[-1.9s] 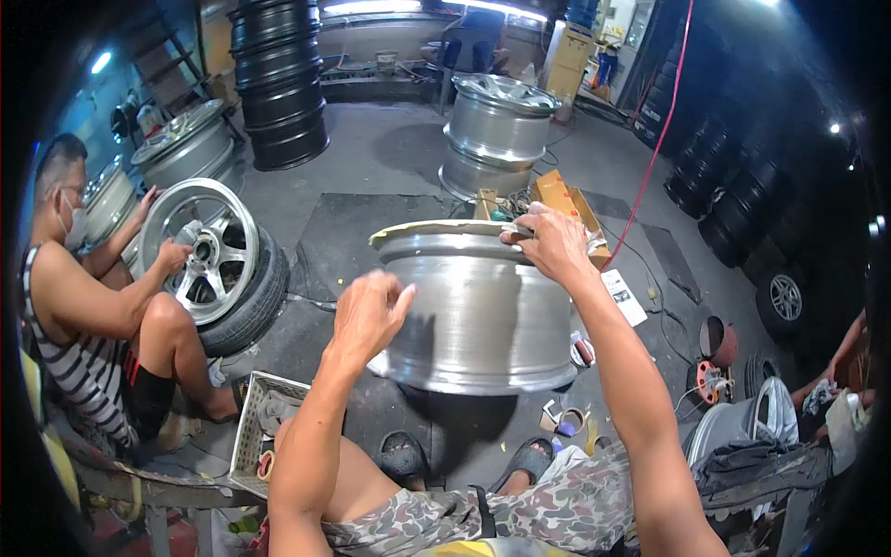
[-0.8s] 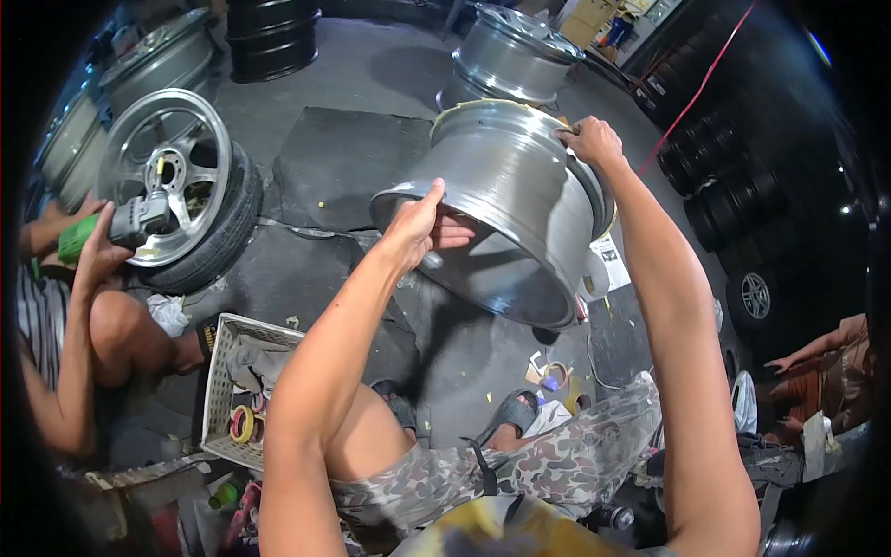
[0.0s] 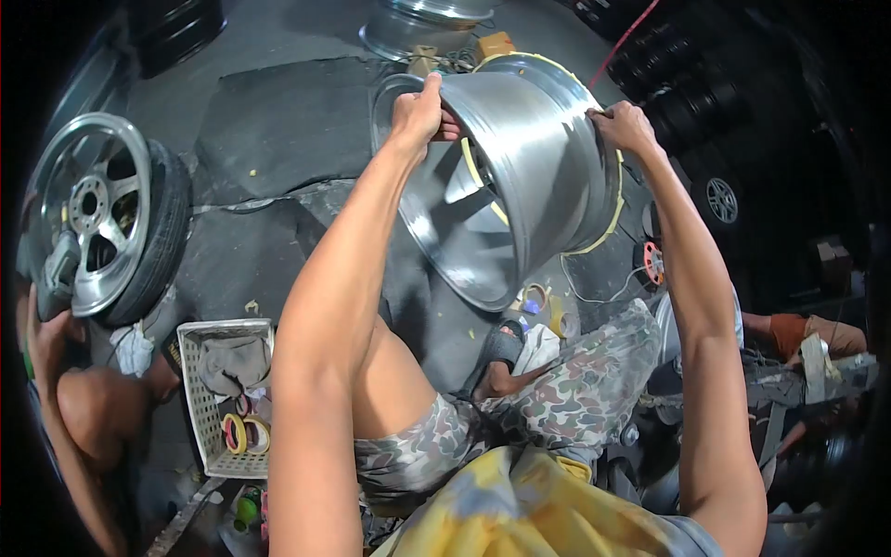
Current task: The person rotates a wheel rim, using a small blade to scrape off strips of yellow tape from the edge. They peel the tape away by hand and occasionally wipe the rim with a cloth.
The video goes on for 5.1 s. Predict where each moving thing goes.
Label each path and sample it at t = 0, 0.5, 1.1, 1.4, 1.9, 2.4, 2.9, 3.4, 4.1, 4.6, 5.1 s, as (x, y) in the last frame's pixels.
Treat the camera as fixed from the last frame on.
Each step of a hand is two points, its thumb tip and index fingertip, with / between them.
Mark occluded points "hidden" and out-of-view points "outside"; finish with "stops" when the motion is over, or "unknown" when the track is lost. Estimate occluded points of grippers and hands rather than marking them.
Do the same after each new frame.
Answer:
silver wheel rim with yellow tape edge: (498, 178) (549, 217) (549, 206) (547, 203) (566, 224) (526, 239) (617, 274) (617, 274) (617, 274) (617, 274) (481, 247)
small flat metal blade: hidden hidden hidden hidden (590, 322) (606, 329) (637, 276) (635, 271) (630, 279) (631, 291) (611, 285)
left hand: (439, 68)/(453, 105) (533, 106)/(518, 143) (516, 90)/(483, 106) (514, 95)/(486, 102) (507, 130)/(476, 138) (467, 201)/(445, 210) (602, 289)/(602, 279) (635, 264)/(612, 270) (666, 282)/(676, 245) (667, 188)/(668, 164) (482, 110)/(455, 103)
right hand: (586, 110)/(604, 115) (633, 199)/(639, 215) (625, 227)/(630, 246) (614, 238)/(621, 259) (591, 312)/(594, 321) (599, 343)/(595, 341) (642, 288)/(632, 276) (636, 283)/(634, 264) (631, 285)/(632, 275) (632, 302)/(633, 286) (611, 295)/(613, 278)

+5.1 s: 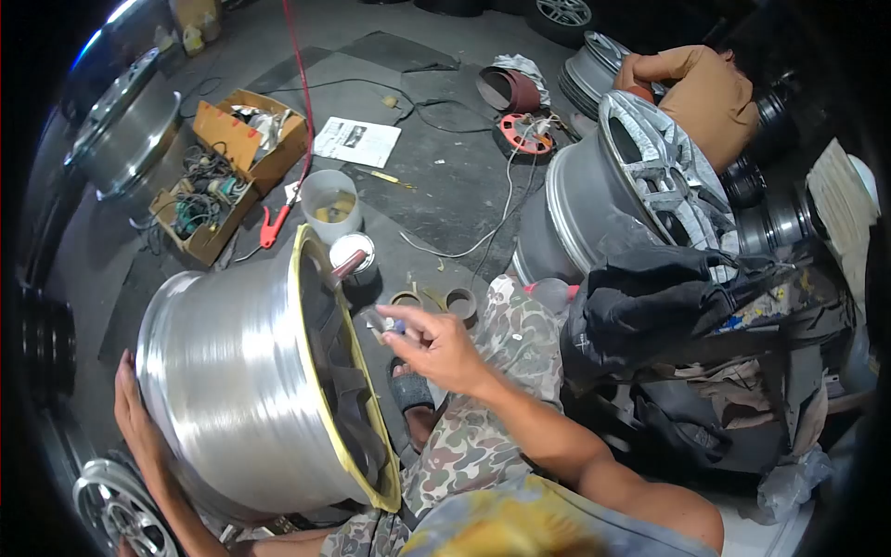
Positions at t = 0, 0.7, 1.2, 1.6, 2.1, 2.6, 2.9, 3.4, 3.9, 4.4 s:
silver wheel rim with yellow tape edge: (262, 387) (267, 386) (275, 380) (278, 379) (259, 398) stops
small flat metal blade: (380, 323) (383, 337) (387, 343) (392, 360) (373, 359) (319, 366) (286, 377) (322, 375) (330, 361) (315, 394)
left hand: (121, 368)/(126, 351) (125, 365)/(140, 377) (133, 358)/(142, 371) (132, 345)/(141, 355) (136, 363)/(144, 366) (137, 373)/(147, 377) stops
right hand: (388, 337)/(382, 307) (382, 348)/(378, 317) (388, 356)/(383, 325) (395, 371)/(386, 341) (390, 376)/(373, 341) (334, 373)/(317, 347) (307, 379)/(291, 355) (340, 384)/(319, 358) (350, 365)/(329, 337) (338, 406)/(315, 380)

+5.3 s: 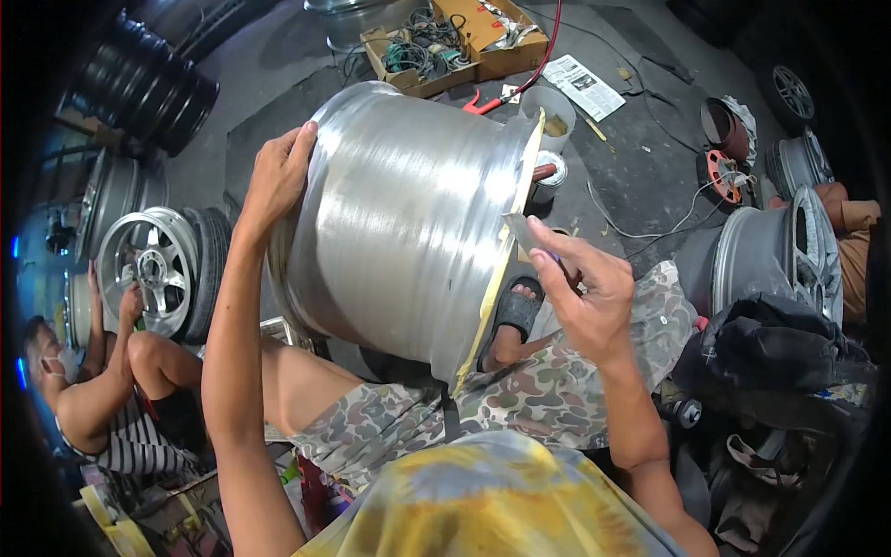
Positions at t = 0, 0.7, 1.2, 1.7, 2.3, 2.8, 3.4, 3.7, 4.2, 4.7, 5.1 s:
silver wheel rim with yellow tape edge: (404, 230) (404, 231) (403, 231) (403, 230) (405, 229) (406, 220) (412, 220) (410, 218) (413, 210) (418, 205) (418, 201)
small flat metal blade: (522, 233) (494, 260) (512, 284) (510, 271) (467, 283) (503, 292) (502, 309) (459, 305) (498, 310) (511, 296) (434, 301)
left hand: (311, 121)/(311, 135) (313, 117)/(312, 137) (317, 112)/(316, 132) (315, 111)/(316, 127) (317, 109)/(313, 132) (325, 100)/(319, 122) (335, 87)/(319, 115) (337, 89)/(320, 115) (345, 74)/(325, 101) (351, 67)/(337, 87) (358, 60)/(346, 78)
right hand: (533, 255)/(532, 218) (511, 283)/(508, 248) (525, 304)/(524, 271) (521, 292)/(523, 261) (488, 302)/(479, 275) (513, 306)/(513, 281) (516, 321)/(517, 296) (478, 317)/(466, 299) (505, 326)/(508, 302) (514, 309)/(521, 287) (464, 319)/(453, 298)

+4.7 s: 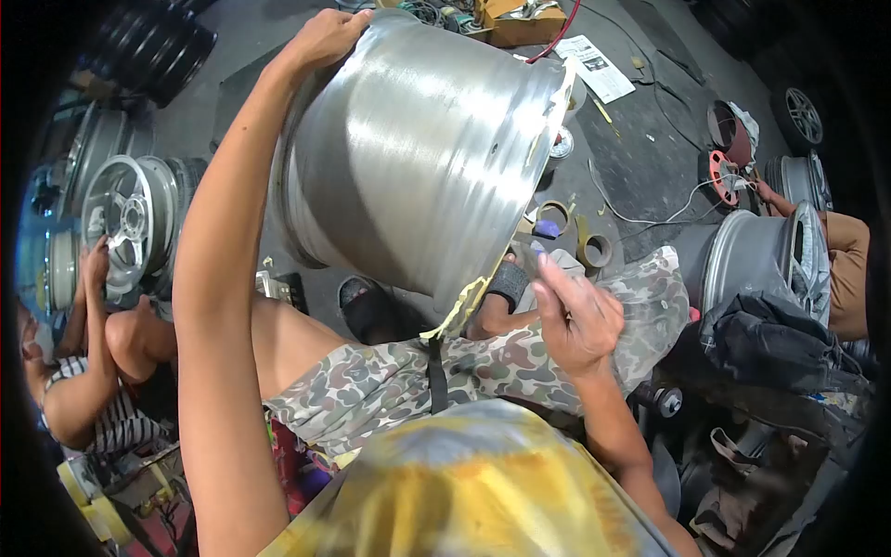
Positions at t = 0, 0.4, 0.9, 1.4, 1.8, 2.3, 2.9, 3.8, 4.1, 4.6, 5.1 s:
silver wheel rim with yellow tape edge: (420, 160) (421, 156) (403, 163) (398, 188) (416, 202) (405, 168) (393, 151) (368, 148) stops
small flat metal blade: (525, 259) (440, 258) (570, 267) (562, 265) (612, 260) (565, 239) (546, 239) (521, 239) (514, 239) (529, 241) (486, 238)
left hand: (369, 11)/(349, 32) (378, 4)/(359, 23) (354, 13)/(336, 41) (266, 206)/(259, 241) (293, 237)/(298, 265) (270, 139)/(280, 168) (310, 38)/(295, 64) unknown
right hand: (525, 274)/(538, 250) (469, 281)/(463, 256) (570, 271)/(566, 270) (569, 273)/(560, 274) (615, 269)/(599, 268) (557, 253)/(546, 260) (541, 247)/(537, 253) (529, 251)/(525, 259) (527, 249)/(523, 258) (533, 248)/(527, 247) (493, 271)/(506, 225)

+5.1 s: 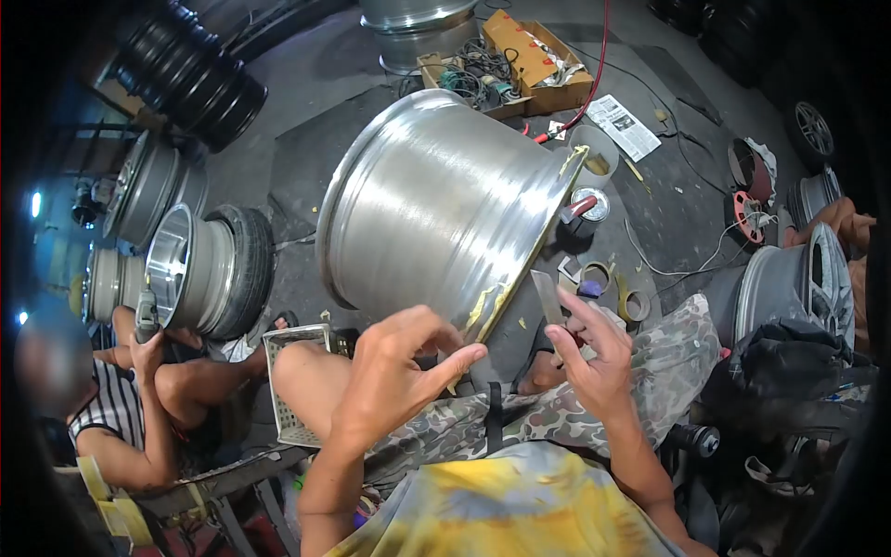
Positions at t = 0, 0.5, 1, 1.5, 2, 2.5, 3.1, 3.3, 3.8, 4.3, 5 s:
small flat metal blade: (547, 297) (528, 286) (533, 293) (519, 276) (494, 320) (509, 320) (588, 225) (624, 254) (590, 270) (611, 293) (507, 243)
left hand: (476, 352)/(453, 343) (470, 357)/(455, 349) (477, 348)/(463, 339) (476, 342)/(465, 335) (472, 350)/(459, 345) (472, 354)/(460, 350) (477, 356)/(458, 351) (472, 377)/(443, 376) (469, 364)/(460, 364) (462, 366)/(436, 375) (464, 369)/(437, 373)
right hand: (553, 324)/(564, 286) (539, 314)/(537, 271) (547, 319)/(546, 279) (525, 313)/(526, 272) (507, 344)/(505, 314) (521, 347)/(527, 314) (583, 259)/(603, 214) (622, 271)/(629, 246) (586, 289)/(591, 273) (612, 325)/(619, 293) (523, 282)/(522, 234)

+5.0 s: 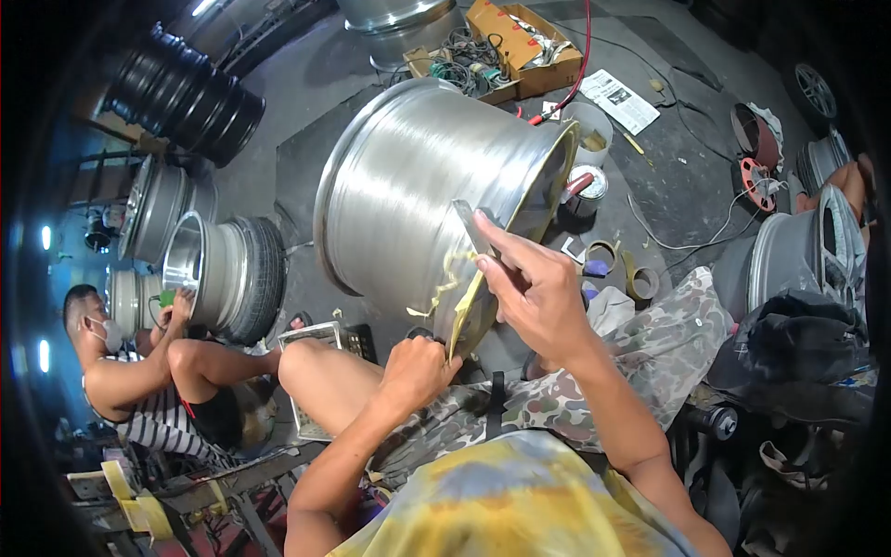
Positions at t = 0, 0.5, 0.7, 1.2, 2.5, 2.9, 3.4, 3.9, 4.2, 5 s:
small flat metal blade: (472, 227) (495, 267) (452, 250) (506, 267) (479, 296) (493, 297) (449, 299) (463, 318) (468, 317) (579, 224)
left hand: (457, 356)/(432, 361) (457, 356)/(435, 359) (459, 354)/(439, 357) (472, 313)/(442, 321) (450, 350)/(442, 343) (450, 360)/(444, 345) (450, 348)/(444, 336) (454, 352)/(444, 342) (458, 350)/(446, 338) (338, 256)/(345, 257)
right hand: (491, 264)/(487, 217) (503, 302)/(498, 258) (467, 279)/(459, 235) (514, 300)/(516, 253) (493, 327)/(489, 291) (501, 330)/(503, 295) (458, 321)/(448, 291) (479, 347)/(467, 324) (479, 346)/(471, 319) (574, 247)/(576, 246)

